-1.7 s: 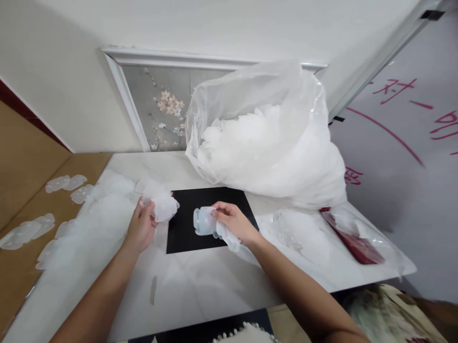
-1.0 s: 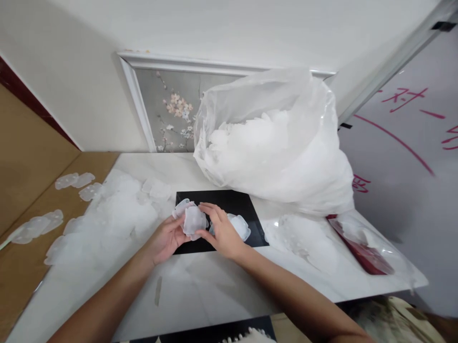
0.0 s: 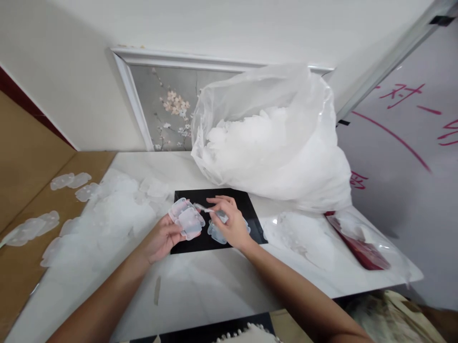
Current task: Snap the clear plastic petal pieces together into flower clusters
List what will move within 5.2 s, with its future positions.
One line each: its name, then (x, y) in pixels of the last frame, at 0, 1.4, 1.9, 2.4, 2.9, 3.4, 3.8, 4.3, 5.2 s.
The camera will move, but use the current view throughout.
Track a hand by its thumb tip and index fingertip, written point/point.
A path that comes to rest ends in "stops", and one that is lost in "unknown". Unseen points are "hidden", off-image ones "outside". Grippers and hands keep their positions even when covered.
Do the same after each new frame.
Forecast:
bunch of clear plastic petals: (186, 219) (184, 213) (182, 211) (177, 204) (180, 208) (191, 217) (206, 217) (216, 215) hidden
bunch of clear plastic petals: hidden (154, 189) (154, 189) (154, 189) (154, 189) (154, 189) (154, 189) (159, 186) (192, 216)
left hand: (185, 225)/(187, 198) (163, 199)/(184, 193) (163, 201)/(187, 195) (161, 197)/(180, 193) (160, 197)/(184, 194) (163, 202)/(198, 204) (183, 214)/(195, 221) (162, 195)/(164, 178) (197, 210)/(193, 210)
right hand: (212, 212)/(212, 215) (220, 213)/(212, 191) (197, 228)/(186, 218) (224, 196)/(212, 199) (220, 206)/(217, 195) (213, 216)/(207, 195) (208, 215)/(201, 220) (227, 197)/(217, 208) (226, 209)/(220, 200)

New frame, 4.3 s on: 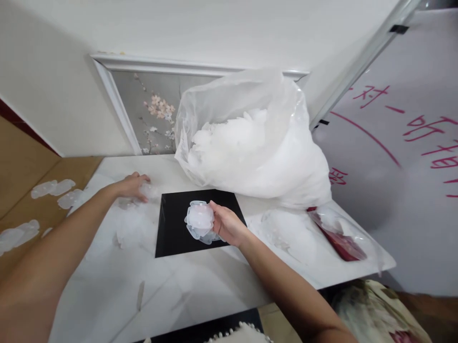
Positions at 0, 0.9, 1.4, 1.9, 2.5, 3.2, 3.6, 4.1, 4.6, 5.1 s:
bunch of clear plastic petals: (145, 191) (173, 220) (162, 226) (162, 227) (164, 227) (169, 234) (172, 240) (168, 221) (174, 213) (178, 218)
left hand: (149, 200)/(152, 183) (180, 214)/(178, 213) (170, 212)/(175, 211) (171, 212)/(175, 212) (171, 216)/(173, 219) (183, 225)/(181, 221) (173, 216)/(185, 220) (169, 220)/(169, 205) (167, 215)/(167, 203) (173, 220)/(175, 207)
right hand: (209, 199)/(201, 211) (210, 211)/(205, 202) (200, 212)/(199, 204) (203, 229)/(191, 210) (196, 223)/(195, 220) (200, 221)/(185, 204) (185, 237)/(177, 225) (209, 200)/(202, 207) (215, 213)/(208, 202) (197, 223)/(186, 208)

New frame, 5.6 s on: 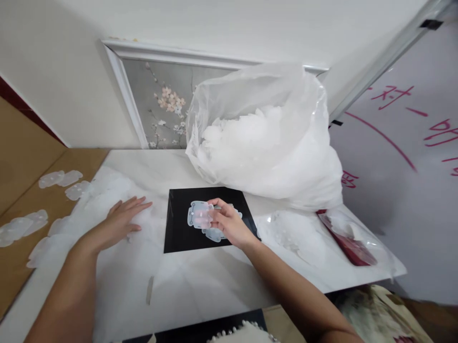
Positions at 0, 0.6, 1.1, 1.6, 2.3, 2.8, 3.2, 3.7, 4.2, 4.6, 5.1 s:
bunch of clear plastic petals: hidden (135, 220) (167, 224) (169, 238) (159, 230) (156, 223) (161, 229) (160, 237) (152, 225) (152, 224) (156, 228)
left hand: (144, 223)/(154, 206) (143, 219)/(143, 218) (175, 207)/(171, 208) (182, 216)/(185, 219) (160, 197)/(165, 211) (152, 195)/(169, 197) (159, 197)/(178, 194) (162, 198)/(183, 197) (146, 195)/(145, 209) (146, 194)/(146, 208) (149, 196)/(147, 214)
right hand: (208, 210)/(208, 207) (214, 207)/(210, 201) (215, 213)/(206, 207) (199, 219)/(195, 228) (197, 216)/(203, 215) (205, 206)/(204, 205) (225, 210)/(222, 209) (196, 218)/(192, 220) (209, 201)/(208, 203) (209, 203)/(206, 201) (214, 212)/(210, 209)

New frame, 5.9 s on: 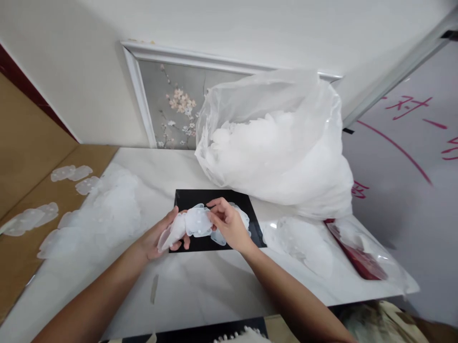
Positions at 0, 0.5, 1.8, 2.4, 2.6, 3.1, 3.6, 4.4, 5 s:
bunch of clear plastic petals: (179, 228) (180, 227) (177, 220) (182, 228) (183, 228) (185, 226) (171, 222) (166, 219) (166, 219)
small stack of clear plastic petals: hidden hidden hidden hidden hidden hidden hidden (201, 205) (210, 210)
left hand: (184, 208)/(195, 218) (189, 214)/(189, 222) (185, 210)/(179, 216) (191, 219)/(185, 223) (191, 220)/(185, 224) (190, 219)/(184, 223) (176, 205)/(184, 200) (171, 210)/(172, 200) (167, 198)/(174, 203)
right hand: (207, 212)/(207, 208) (207, 216)/(210, 217) (220, 214)/(221, 198) (213, 211)/(207, 202) (215, 212)/(209, 202) (218, 209)/(210, 203) (227, 224)/(231, 225) (203, 218)/(204, 206) (213, 206)/(219, 215)

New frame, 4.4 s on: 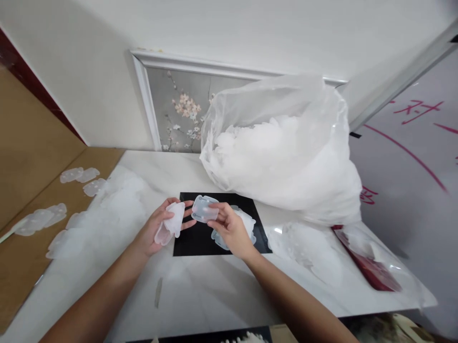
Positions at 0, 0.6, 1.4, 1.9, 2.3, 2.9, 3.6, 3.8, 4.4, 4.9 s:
bunch of clear plastic petals: (171, 222) (171, 221) (171, 227) (166, 223) (166, 222) (180, 217) (172, 236) (168, 223) (181, 218) (184, 212)
small stack of clear plastic petals: (205, 209) (215, 214) (200, 225) (202, 224) (203, 221) (216, 223) (204, 217) (213, 217) (213, 220) (213, 221)
left hand: (177, 213)/(178, 203) (172, 200)/(179, 206) (175, 205)/(178, 209) (169, 202)/(174, 208) (159, 193)/(173, 206) (183, 208)/(184, 205) (183, 214)/(198, 214) (174, 200)/(178, 217) (181, 218)/(182, 206) (182, 211)/(175, 205)
right hand: (208, 221)/(209, 209) (218, 210)/(224, 219) (211, 213)/(202, 212) (208, 219)/(212, 220) (211, 219)/(215, 221) (224, 209)/(223, 220) (205, 226)/(195, 212) (218, 208)/(211, 214) (227, 198)/(211, 210) (226, 200)/(214, 213)

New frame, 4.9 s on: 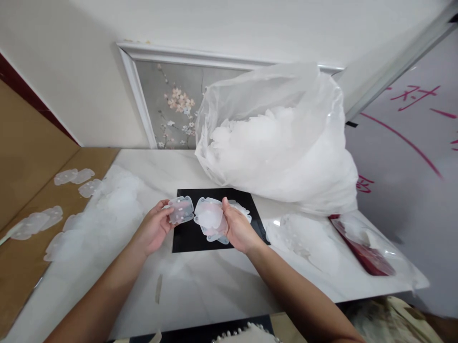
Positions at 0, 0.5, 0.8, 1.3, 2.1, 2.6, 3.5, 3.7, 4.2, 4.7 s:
bunch of clear plastic petals: (180, 210) (184, 206) (186, 207) (207, 214) (209, 214) (211, 212) hidden hidden hidden hidden
bunch of clear plastic petals: hidden hidden hidden hidden (137, 216) (140, 200) (185, 219) (183, 221) (185, 233) (176, 229)
small stack of clear plastic petals: (210, 217) (212, 218) (221, 207) hidden hidden hidden hidden hidden hidden hidden
left hand: (178, 208)/(172, 203) (174, 206)/(178, 193) (170, 203)/(181, 192) (165, 218)/(195, 198) (133, 223)/(136, 221) (140, 192)/(130, 195) (187, 214)/(185, 201) (185, 215)/(185, 205) (201, 224)/(201, 226) (183, 204)/(177, 223)
right hand: (223, 196)/(211, 209) (219, 199)/(217, 210) (224, 200)/(219, 197) (204, 215)/(197, 208) (222, 193)/(205, 207) (217, 202)/(208, 208) (233, 210)/(226, 203) (233, 204)/(227, 201) (207, 218)/(203, 218) (327, 223)/(326, 225)

